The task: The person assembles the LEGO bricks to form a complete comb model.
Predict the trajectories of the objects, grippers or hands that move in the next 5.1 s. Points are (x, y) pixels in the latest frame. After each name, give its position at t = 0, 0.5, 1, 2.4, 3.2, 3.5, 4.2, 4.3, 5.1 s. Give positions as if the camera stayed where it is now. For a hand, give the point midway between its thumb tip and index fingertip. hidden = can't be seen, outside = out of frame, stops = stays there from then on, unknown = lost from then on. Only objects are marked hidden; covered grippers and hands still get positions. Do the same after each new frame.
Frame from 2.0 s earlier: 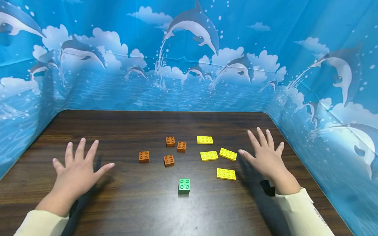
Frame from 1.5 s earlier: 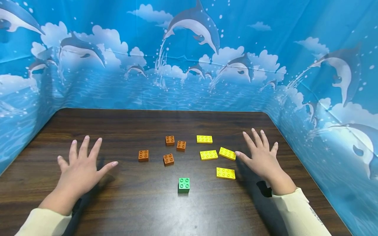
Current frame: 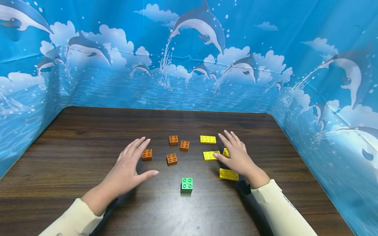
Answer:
orange 2x2 brick: (184, 146) (184, 146) (184, 146) (184, 146) (184, 145) (184, 143) (190, 154) (191, 157) (190, 175)
left hand: (149, 155) (164, 161) (174, 170) (183, 184) (183, 187) stops

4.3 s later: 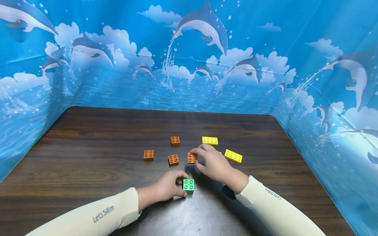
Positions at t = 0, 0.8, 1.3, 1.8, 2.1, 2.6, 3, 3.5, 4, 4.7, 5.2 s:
orange 2x2 brick: (193, 158) (192, 177) (191, 181) stops
right hand: (188, 159) (187, 178) (186, 182) (185, 183) (185, 184) (184, 184) (184, 184) (186, 185) (186, 185) (185, 185) (186, 180)

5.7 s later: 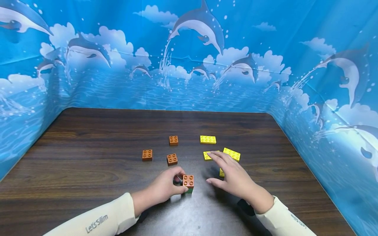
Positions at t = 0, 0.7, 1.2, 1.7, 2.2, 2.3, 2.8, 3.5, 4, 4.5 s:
yellow 2x4 plate: (223, 172) (223, 172) (223, 172) (229, 172) (229, 173) (228, 172) (223, 166) (207, 166) (198, 170) (194, 175)
right hand: (203, 168) (218, 165) (220, 168) (222, 172) (224, 174) (224, 175) (218, 168) (204, 169) (194, 173) (190, 178)

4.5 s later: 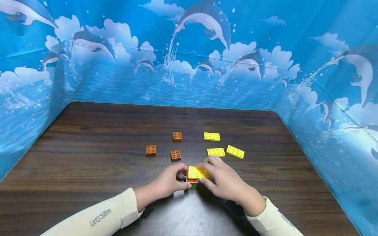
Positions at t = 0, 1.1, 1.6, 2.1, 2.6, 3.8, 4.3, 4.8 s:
left hand: (186, 181) (186, 181) (188, 179) (188, 178) (188, 180) (178, 160) (156, 141) (142, 136)

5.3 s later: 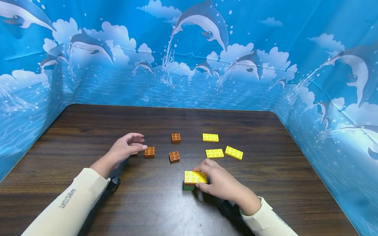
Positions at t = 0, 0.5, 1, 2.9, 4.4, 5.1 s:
orange 2x2 brick: (149, 152) (149, 152) (150, 152) (153, 146) (183, 168) (189, 174)
left hand: (140, 141) (144, 147) (147, 151) (150, 148) (179, 170) (186, 177)

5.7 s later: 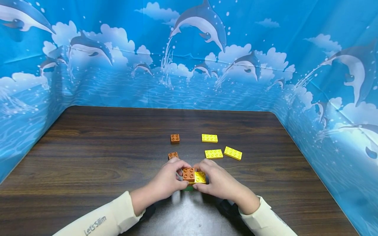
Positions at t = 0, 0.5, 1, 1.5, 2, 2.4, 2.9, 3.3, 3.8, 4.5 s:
right hand: (189, 178) (187, 176) (188, 176) (188, 176) (188, 176) (189, 176) (190, 173) (198, 160) (203, 154) (207, 153)

